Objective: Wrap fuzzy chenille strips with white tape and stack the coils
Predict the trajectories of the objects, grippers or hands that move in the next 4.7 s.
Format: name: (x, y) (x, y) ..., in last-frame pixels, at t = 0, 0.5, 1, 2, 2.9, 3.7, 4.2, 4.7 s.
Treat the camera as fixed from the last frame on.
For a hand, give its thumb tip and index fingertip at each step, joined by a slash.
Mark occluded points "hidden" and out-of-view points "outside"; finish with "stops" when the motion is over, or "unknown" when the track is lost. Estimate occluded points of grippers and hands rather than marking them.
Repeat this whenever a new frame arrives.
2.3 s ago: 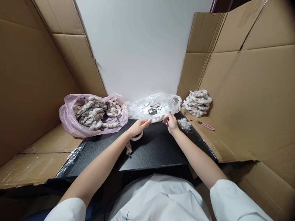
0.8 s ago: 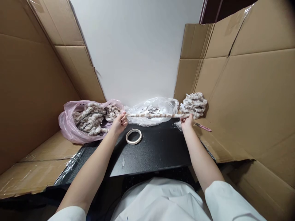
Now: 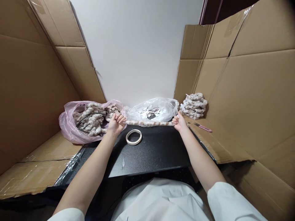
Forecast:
fuzzy white and brown chenille strip: (150, 124) (149, 124) (148, 139) (143, 134) (150, 152) stops
left hand: (116, 112)/(116, 119) (114, 113)/(113, 120) (135, 113)/(132, 123) (117, 118)/(110, 125) (143, 125)/(140, 128) (138, 122)/(137, 125) (147, 130)/(145, 127) (143, 125)/(145, 127)
right hand: (179, 108)/(180, 119) (182, 108)/(180, 118) (146, 123)/(145, 128) (165, 129)/(168, 136) (159, 117)/(160, 126) (158, 123)/(158, 126) (160, 126)/(159, 125) (158, 127)/(156, 126)

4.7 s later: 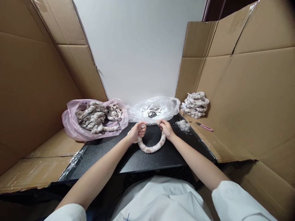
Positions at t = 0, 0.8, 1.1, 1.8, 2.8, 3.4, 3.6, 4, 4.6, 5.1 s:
fuzzy white and brown chenille strip: (151, 150) (152, 153) (152, 153) (153, 151) (160, 153) (162, 154) (163, 154) (163, 154) (166, 154) (163, 154)
small flat white clip: hidden hidden hidden hidden (149, 126) (149, 128) (150, 130) (151, 129) (152, 132) (151, 132)
left hand: (144, 123)/(146, 125) (147, 123)/(146, 125) (150, 115)/(152, 115) (145, 117)/(144, 115) (150, 122)/(147, 122) (150, 125)/(147, 123) (149, 123)/(148, 122) (151, 127)/(147, 124) (152, 128)/(152, 127) (152, 130)/(153, 127)
right hand: (159, 125)/(157, 124) (144, 136)/(147, 136) (148, 127)/(149, 129) (151, 124)/(153, 129) (153, 125)/(154, 131) (152, 128)/(153, 133) (152, 128)/(153, 133) (152, 128)/(155, 133) (152, 131)/(155, 135) (150, 128)/(150, 134)

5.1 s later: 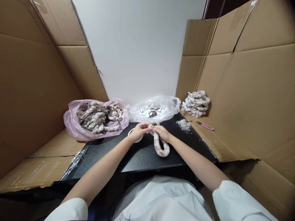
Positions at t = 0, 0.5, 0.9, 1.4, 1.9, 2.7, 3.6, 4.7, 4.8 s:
fuzzy white and brown chenille strip: (164, 153) (161, 152) (158, 152) (167, 144) (170, 143) (169, 144) (167, 140) (170, 132) (170, 134)
small flat white clip: (151, 132) (150, 130) (148, 128) (151, 137) (150, 139) (148, 142) (142, 140) (135, 147) (132, 154)
left hand: (152, 129)/(153, 127) (151, 125)/(151, 126) (150, 126)/(148, 127) (149, 126)/(148, 128) (151, 131)/(150, 130) (149, 135)/(151, 137) (149, 134)/(148, 135) (141, 140)/(139, 141) (139, 148)/(136, 148)
right hand: (151, 128)/(151, 133) (150, 130)/(152, 131) (150, 135)/(151, 132) (153, 131)/(152, 131) (153, 131)/(152, 131) (150, 139)/(154, 137) (153, 129)/(152, 130) (147, 136)/(147, 137) (145, 140)/(145, 141)

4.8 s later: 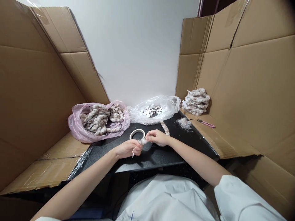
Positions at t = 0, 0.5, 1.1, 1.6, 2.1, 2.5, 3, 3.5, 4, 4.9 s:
fuzzy white and brown chenille strip: (167, 132) (158, 144) (145, 124) stops
white tape roll: (137, 136) (137, 136) (142, 131) (144, 128) (144, 131) (145, 135) (144, 133) (144, 133) (146, 136) (140, 136)
small flat white clip: (133, 153) (127, 164) hidden hidden hidden hidden hidden hidden hidden hidden
left hand: (140, 147)/(137, 148) (137, 160)/(135, 167) (137, 131)/(141, 129) (146, 135)/(144, 138) (145, 137)/(143, 141) (147, 140)/(143, 144) (145, 138)/(142, 142) (146, 137)/(143, 142) (146, 137)/(144, 140) (144, 139)/(136, 143)
right hand: (145, 140)/(146, 140) (143, 140)/(141, 137) (146, 132)/(145, 129) (145, 132)/(149, 129) (146, 136)/(150, 130) (148, 135)/(151, 131) (147, 136)/(150, 126) (148, 139)/(149, 133) (158, 142)/(161, 138) (150, 137)/(155, 137)

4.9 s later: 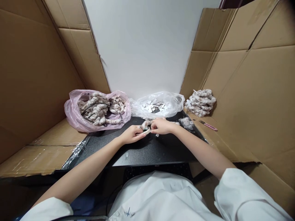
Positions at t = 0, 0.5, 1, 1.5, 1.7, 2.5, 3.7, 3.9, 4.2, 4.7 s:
fuzzy white and brown chenille strip: (148, 123) (148, 123) (148, 123) (152, 117) (154, 121) (152, 121) (154, 122) (154, 121) (155, 120) (166, 128)
white tape roll: (145, 132) (144, 129) (140, 126) stops
small flat white clip: hidden hidden hidden (143, 131) (147, 134) (149, 134) (152, 135) (150, 135) (149, 131) (149, 137)
piece of white tape: (157, 134) (149, 133) (161, 133) (161, 114) (161, 116) (155, 122) (155, 128) (154, 128) (153, 125) (152, 124)
left hand: (146, 134)/(137, 138) (141, 127)/(135, 132) (142, 132)/(136, 134) (146, 122)/(145, 121) (150, 122)/(150, 124) (151, 125)/(152, 129) (154, 130)/(151, 127) (153, 126)/(150, 127) (151, 124)/(149, 126) (155, 133)/(157, 135)
right hand: (152, 133)/(157, 134) (157, 142)/(157, 146) (160, 138)/(166, 143) (153, 125)/(160, 111) (153, 123)/(158, 113) (156, 127)/(161, 134) (152, 127)/(159, 133) (151, 127)/(159, 133) (152, 127)/(155, 129) (152, 127)/(152, 128)

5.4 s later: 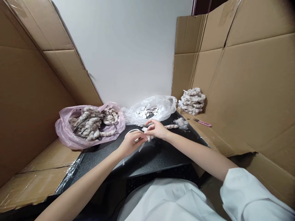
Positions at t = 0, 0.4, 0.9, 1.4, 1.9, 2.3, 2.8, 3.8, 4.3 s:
fuzzy white and brown chenille strip: (151, 136) (149, 136) (148, 138) (151, 131) (151, 128) (155, 129) (155, 137) stops
piece of white tape: (145, 130) (145, 129) (144, 131) (144, 134) (148, 140) (149, 143) hidden hidden hidden
left hand: (146, 139)/(147, 141) (147, 138)/(146, 141) (147, 140)/(142, 137) (149, 139)/(144, 147) (146, 138)/(147, 143) (149, 140)/(148, 144) (146, 135)/(147, 133) (146, 138)/(146, 136) (147, 139)/(151, 138)
right hand: (144, 134)/(146, 126) (145, 134)/(147, 127) (144, 135)/(146, 127) (145, 139)/(146, 131) (151, 143)/(150, 140) (153, 134)/(150, 128) (147, 132)/(147, 130) (147, 134)/(147, 129) (147, 134)/(149, 127)

